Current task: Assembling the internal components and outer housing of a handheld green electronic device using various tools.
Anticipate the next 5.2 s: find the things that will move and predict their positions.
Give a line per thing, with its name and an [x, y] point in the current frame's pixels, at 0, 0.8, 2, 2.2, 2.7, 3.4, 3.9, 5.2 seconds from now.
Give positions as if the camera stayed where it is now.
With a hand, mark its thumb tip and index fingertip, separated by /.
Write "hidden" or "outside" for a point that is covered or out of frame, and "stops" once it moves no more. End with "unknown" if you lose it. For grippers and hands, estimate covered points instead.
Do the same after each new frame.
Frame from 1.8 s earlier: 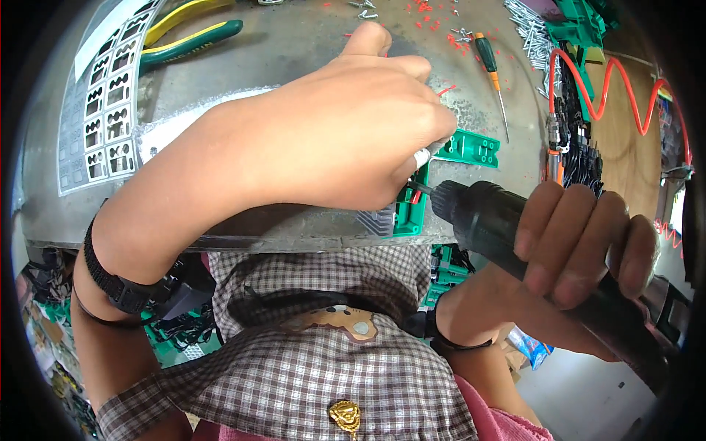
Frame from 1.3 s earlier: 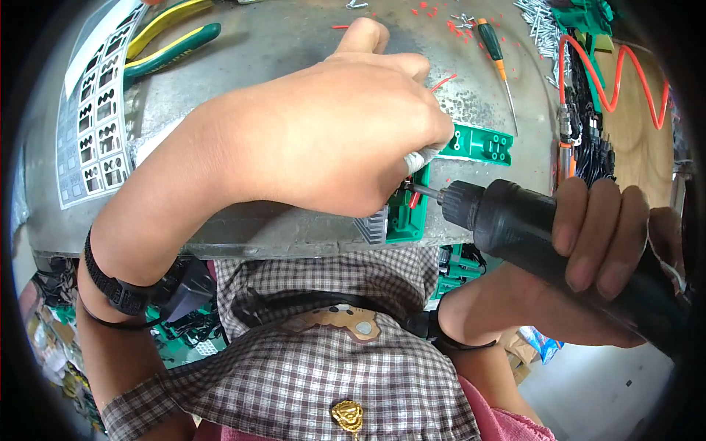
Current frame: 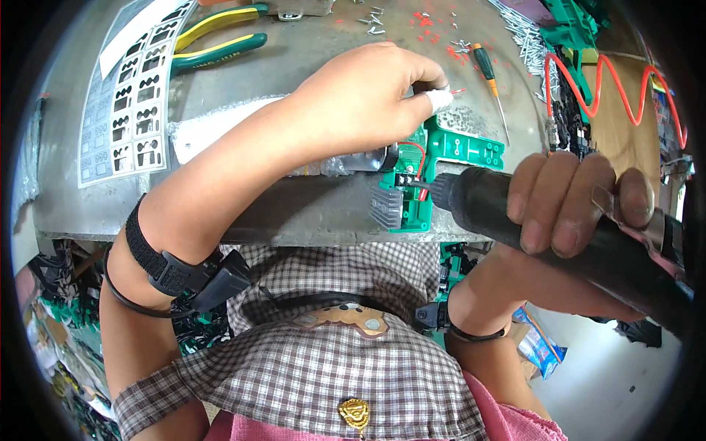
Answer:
dark electric screwdriver: [552, 226] [545, 228] [572, 249] [588, 198] [536, 190] stops
black power cord: hidden hidden hidden hidden hidden [542, 117] [542, 105] [558, 92]
left hand: [422, 104]/[429, 88] [445, 104]/[439, 95] [446, 103]/[439, 91] [410, 97]/[414, 88] [388, 84]/[398, 77] [466, 262]/[496, 188] [490, 22]/[490, 90] [436, 154]/[467, 143]
right hand: [646, 338]/[646, 199] [652, 352]/[637, 227] [658, 347]/[648, 236] [620, 206]/[580, 167] [591, 210]/[601, 220] [558, 96]/[518, 76] [536, 104]/[555, 70] [474, 64]/[455, 56]

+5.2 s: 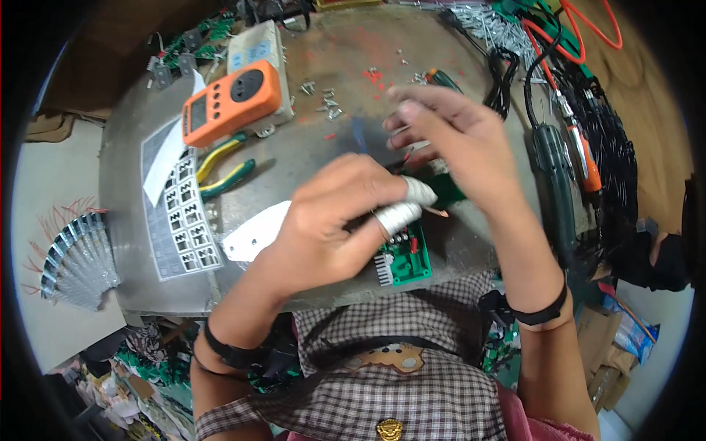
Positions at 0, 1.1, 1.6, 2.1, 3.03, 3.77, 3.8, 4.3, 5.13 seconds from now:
dark electric screwdriver: [554, 185] [554, 185] [568, 187] [555, 251] [446, 286] [554, 192] stops
green device body with metal heating plate: [404, 248] [398, 250] [400, 243] [405, 253] [408, 253] [392, 230] stops
black power cord: [500, 83] [478, 102] [480, 104] [475, 97] [480, 86] [504, 86] [504, 87] [497, 85] [481, 85]
left hand: [398, 213]/[418, 194] [369, 225]/[408, 200] [358, 208]/[407, 179] [377, 205]/[404, 178] [385, 219]/[428, 194] [292, 187]/[291, 153] [293, 181]/[295, 151] [392, 161]/[400, 161] [365, 175]/[371, 159]
right hand: [404, 112]/[392, 108] [445, 224]/[445, 226] [559, 202]/[577, 174] [651, 220]/[624, 148] [511, 346]/[453, 209] [369, 177]/[372, 152] [342, 187]/[348, 166] [428, 197]/[424, 191] [379, 192]/[392, 187]

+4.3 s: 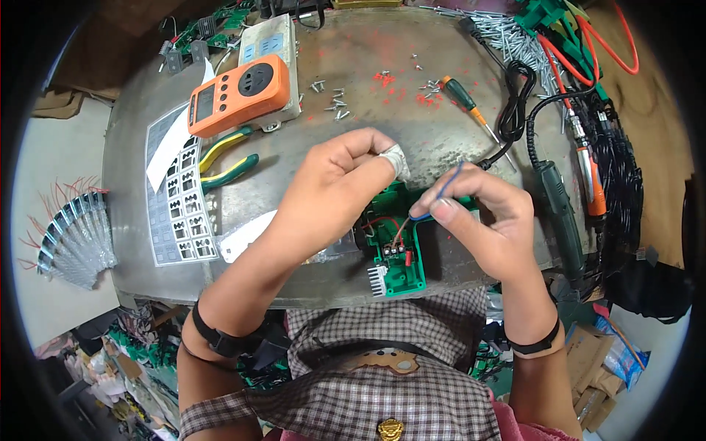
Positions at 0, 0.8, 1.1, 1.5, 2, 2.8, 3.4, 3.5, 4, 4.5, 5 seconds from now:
dark electric screwdriver: [560, 214] [560, 214] [560, 214] [560, 214] [560, 214] [560, 214] [560, 214] [560, 214] [531, 295] [413, 291] [431, 297]
green device body with metal heating plate: [390, 237] [390, 237] [390, 237] [390, 237] [390, 237] [390, 237] [400, 255] [401, 254] [394, 255] [409, 264] [408, 262]
black power cord: [514, 101] [502, 100] [500, 102] [508, 90] [505, 111] [504, 113] [507, 116] [508, 118] [504, 112] [510, 102] [512, 103]
left hand: [399, 169]/[406, 169] [370, 180]/[377, 165] [377, 185]/[383, 168] [379, 195]/[384, 185] [364, 229]/[390, 205] [371, 237]/[395, 223] [359, 227]/[420, 203] [357, 224]/[420, 204] [378, 219]/[402, 204] [394, 224]/[425, 203] [393, 230]/[419, 204]
right hand: [431, 210]/[429, 203] [382, 199]/[396, 195] [382, 199]/[405, 199] [436, 178]/[417, 148] [418, 225]/[428, 218] [419, 239]/[431, 234] [573, 210]/[589, 185] [549, 223]/[576, 197] [645, 322]/[639, 210] [559, 378]/[513, 277] [554, 393]/[536, 298]

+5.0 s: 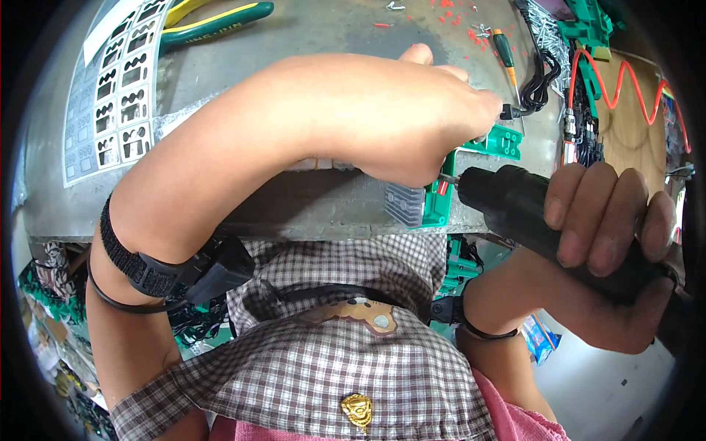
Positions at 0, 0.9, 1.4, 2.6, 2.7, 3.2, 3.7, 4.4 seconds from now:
dark electric screwdriver: [563, 229] [551, 182] stops
green device body with metal heating plate: [435, 190] [427, 145] [427, 145] [427, 145] [427, 145] [420, 150] [420, 158] [440, 152]
black power cord: [538, 79] [537, 78] [547, 76] [542, 96] [542, 96] [542, 96] [542, 96] [539, 86]
left hand: [421, 148]/[453, 128] [351, 166]/[396, 52] [460, 64]/[426, 56] [419, 94]/[429, 68] [388, 46]/[406, 33] [349, 134]/[366, 69] [341, 132]/[368, 66] [411, 154]/[457, 107]
right hand: [649, 314]/[649, 242] [562, 188]/[582, 160] [526, 160]/[517, 125] [431, 157]/[437, 129] [415, 139]/[426, 124] [407, 146]/[416, 135] [407, 140]/[403, 133] [516, 157]/[519, 140]

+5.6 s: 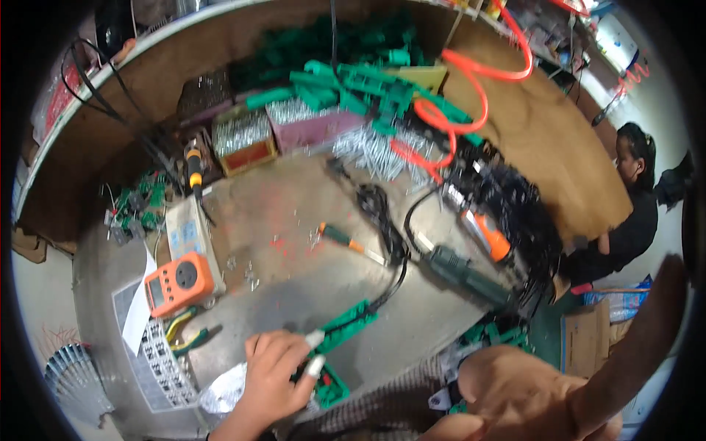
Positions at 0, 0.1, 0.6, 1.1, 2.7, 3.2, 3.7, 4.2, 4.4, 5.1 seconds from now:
green device body with metal heating plate: [314, 373] [312, 367] [315, 369] [315, 371] [305, 369] [284, 365] stops
green plastic housing cover: hidden hidden [343, 90] [411, 113] [317, 359] [304, 362] stops
left hand: [315, 365]/[312, 344] [311, 369]/[310, 347] [316, 367]/[316, 347] [309, 363]/[314, 342] [309, 407]/[312, 363] [261, 312]/[240, 270] [269, 286]/[265, 277] [233, 300]/[233, 270] [227, 309]/[228, 283] [308, 413]/[313, 399]
right hand: [462, 322]/[416, 256] [490, 298]/[432, 239] [361, 98]/[339, 70] [436, 119]/[449, 112] [350, 301]/[366, 303] [331, 287]/[337, 279] [281, 282]/[268, 263] [297, 327]/[283, 325] [306, 338]/[288, 331] [344, 389]/[350, 380]

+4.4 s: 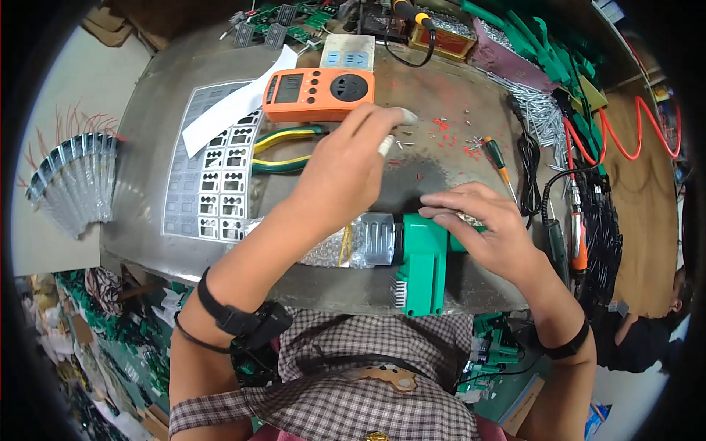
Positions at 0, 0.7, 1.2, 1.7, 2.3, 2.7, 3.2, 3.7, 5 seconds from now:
green device body with metal heating plate: [402, 240] [402, 240] [402, 240] [402, 240] [402, 240] [400, 275] [396, 277] [394, 279] [387, 292]
green plastic housing cover: [426, 249] [426, 249] [426, 249] [426, 249] [426, 249] [423, 264] [412, 275] [410, 282] [405, 292]
left hand: [374, 149]/[405, 122] [394, 308]/[421, 293] [387, 311]/[426, 285] [394, 149]/[411, 139] [344, 173]/[354, 161] [474, 211]/[500, 191] [465, 225]/[493, 211] [458, 232]/[496, 195] [460, 257]/[486, 188]
right hand: [444, 225]/[435, 207] [450, 298]/[451, 293] [439, 324]/[443, 313] [427, 137]/[425, 126] [401, 131]/[406, 121] [512, 238]/[511, 225] [476, 249]/[491, 237] [474, 249]/[490, 246] [509, 213]/[509, 202]

